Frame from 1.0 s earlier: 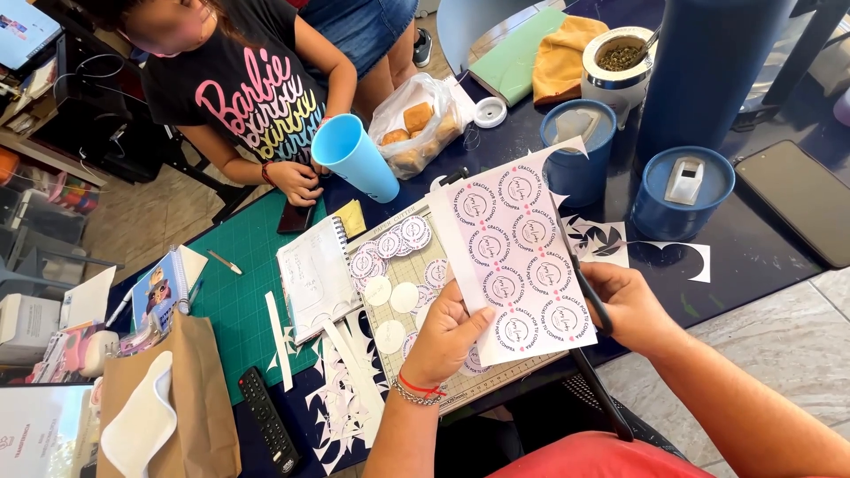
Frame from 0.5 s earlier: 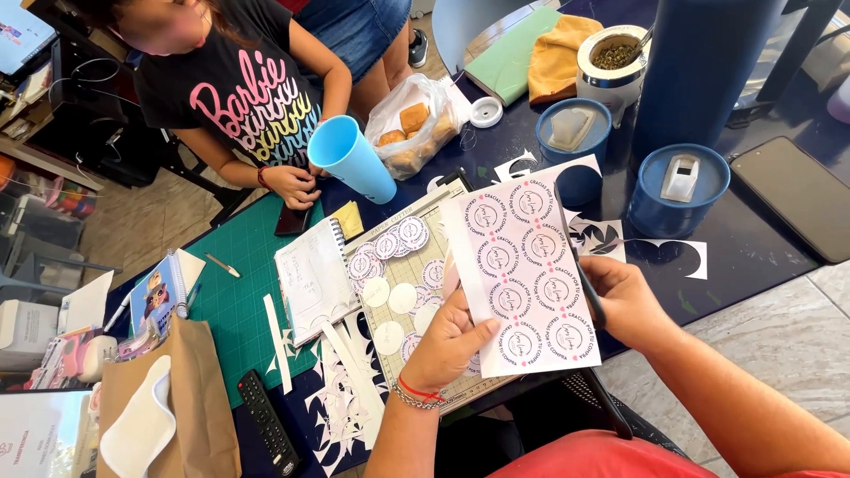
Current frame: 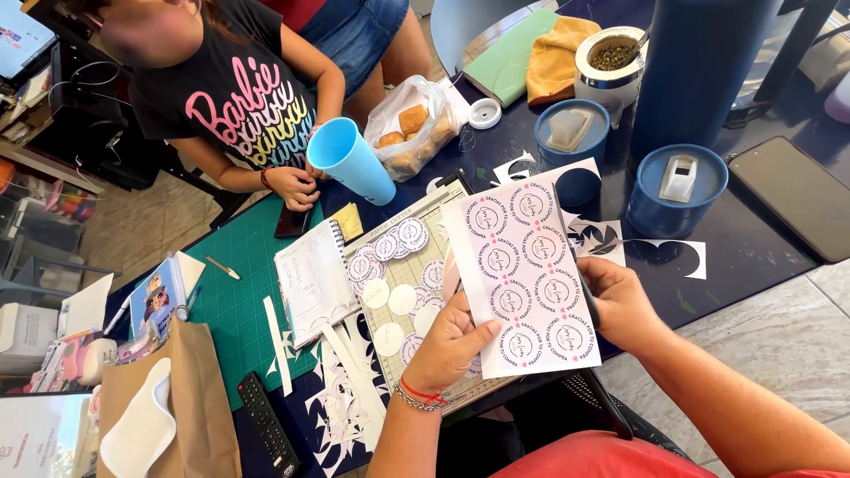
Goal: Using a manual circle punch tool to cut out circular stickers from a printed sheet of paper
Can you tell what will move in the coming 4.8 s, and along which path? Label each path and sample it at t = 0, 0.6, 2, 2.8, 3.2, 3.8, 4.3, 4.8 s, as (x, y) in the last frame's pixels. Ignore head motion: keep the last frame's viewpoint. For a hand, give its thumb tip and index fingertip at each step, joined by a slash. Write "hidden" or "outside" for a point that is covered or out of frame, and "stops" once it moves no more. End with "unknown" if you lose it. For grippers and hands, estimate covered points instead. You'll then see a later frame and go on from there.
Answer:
printed sticker sheet: (522, 276) (526, 286) (334, 315) (313, 253) (331, 250) (341, 248) (346, 244) (346, 243)
black-handled scissors: (584, 284) (575, 252) hidden hidden hidden hidden (509, 251) (509, 251)
pink and white circle punch: (450, 275) (450, 275) (451, 286) (426, 211) (430, 232) (415, 270) stops
white paper offcut with round holes: (574, 167) (580, 185) (504, 171) stops
left hand: (495, 319)/(497, 296) (502, 332)/(508, 297) (338, 357)/(325, 327) (314, 297)/(309, 273) (322, 286)/(322, 273) (332, 287)/(336, 271) (348, 288)/(351, 275) (348, 288)/(348, 273)
right hand: (549, 284)/(551, 270) (556, 282)/(557, 263) (485, 296)/(473, 245) (467, 189)/(451, 177) (469, 200)/(457, 197) (451, 233)/(457, 223) (447, 234)/(454, 223) (443, 238)/(453, 229)

